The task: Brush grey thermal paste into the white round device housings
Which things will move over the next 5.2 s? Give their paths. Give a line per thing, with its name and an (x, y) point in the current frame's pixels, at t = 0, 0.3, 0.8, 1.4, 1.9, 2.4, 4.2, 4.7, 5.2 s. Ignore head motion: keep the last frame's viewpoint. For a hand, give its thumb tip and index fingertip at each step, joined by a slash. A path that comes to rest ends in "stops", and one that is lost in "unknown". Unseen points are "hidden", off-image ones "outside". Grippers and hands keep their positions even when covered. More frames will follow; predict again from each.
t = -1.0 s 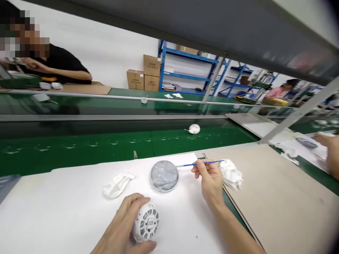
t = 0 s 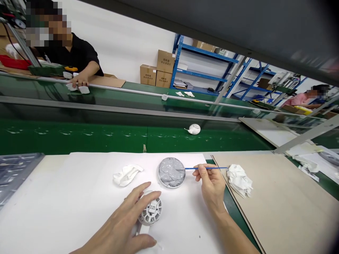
thin blue paintbrush: (203, 169) (199, 167) (202, 166) (190, 177) (180, 185) (180, 187) (205, 168) (202, 169) (200, 167)
white round device housing: (150, 208) (149, 208) (149, 207) (141, 205) (137, 206) (135, 208) outside stops
white round device housing: (194, 129) (194, 129) (194, 129) (194, 129) (194, 129) (194, 129) (194, 129) (161, 125) (124, 121)
left hand: (142, 236)/(157, 195) (144, 223)/(157, 194) (147, 219)/(151, 191) (148, 213)/(148, 187) (148, 215)/(148, 187) (147, 216)/(149, 188) (96, 134)/(87, 117) (146, 132)/(147, 123) (129, 129)/(123, 116)
right hand: (202, 166)/(200, 167) (202, 163)/(202, 165) (204, 162)/(203, 166) (195, 171)/(194, 176) (182, 179)/(182, 185) (182, 181)/(182, 186) (201, 167)/(199, 166) (199, 168)/(196, 168) (201, 164)/(198, 166)

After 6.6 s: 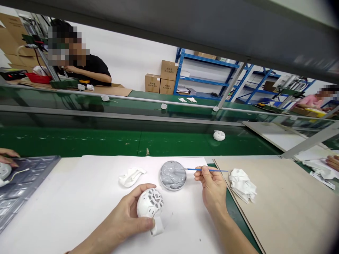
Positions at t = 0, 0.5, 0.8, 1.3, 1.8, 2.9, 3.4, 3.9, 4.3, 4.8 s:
thin blue paintbrush: (203, 170) (197, 180) (188, 188) (188, 191) (190, 191) hidden (201, 169) (204, 171) (202, 171) (200, 170)
white round device housing: (150, 205) (150, 202) (149, 204) (148, 204) (148, 205) outside (9, 167) (24, 163) stops
left hand: (157, 221)/(156, 188) (157, 223)/(154, 188) (157, 223)/(155, 188) (156, 225)/(154, 189) (155, 228)/(153, 190) (32, 170)/(2, 164) unknown
right hand: (203, 167)/(202, 169) (200, 176)/(198, 178) (192, 184)/(191, 185) (190, 188)/(188, 187) (192, 190)/(190, 188) unknown

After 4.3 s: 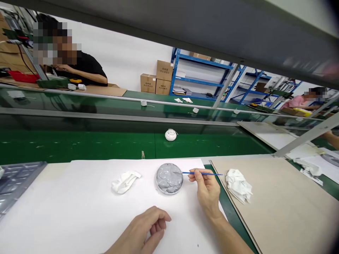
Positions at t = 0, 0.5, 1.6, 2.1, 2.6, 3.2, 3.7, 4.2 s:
thin blue paintbrush: (198, 174) (197, 172) (201, 166) (201, 166) (201, 171) (192, 179) (175, 194) (175, 195)
white round device housing: (171, 135) (171, 135) hidden hidden (143, 213) (130, 222) (127, 224) (125, 224)
right hand: (197, 172)/(196, 172) (198, 169)/(197, 170) (206, 160)/(198, 164) (209, 160)/(200, 165) (202, 167)/(200, 170) (197, 176)/(196, 178) (177, 186)/(177, 193) (177, 189)/(177, 194)

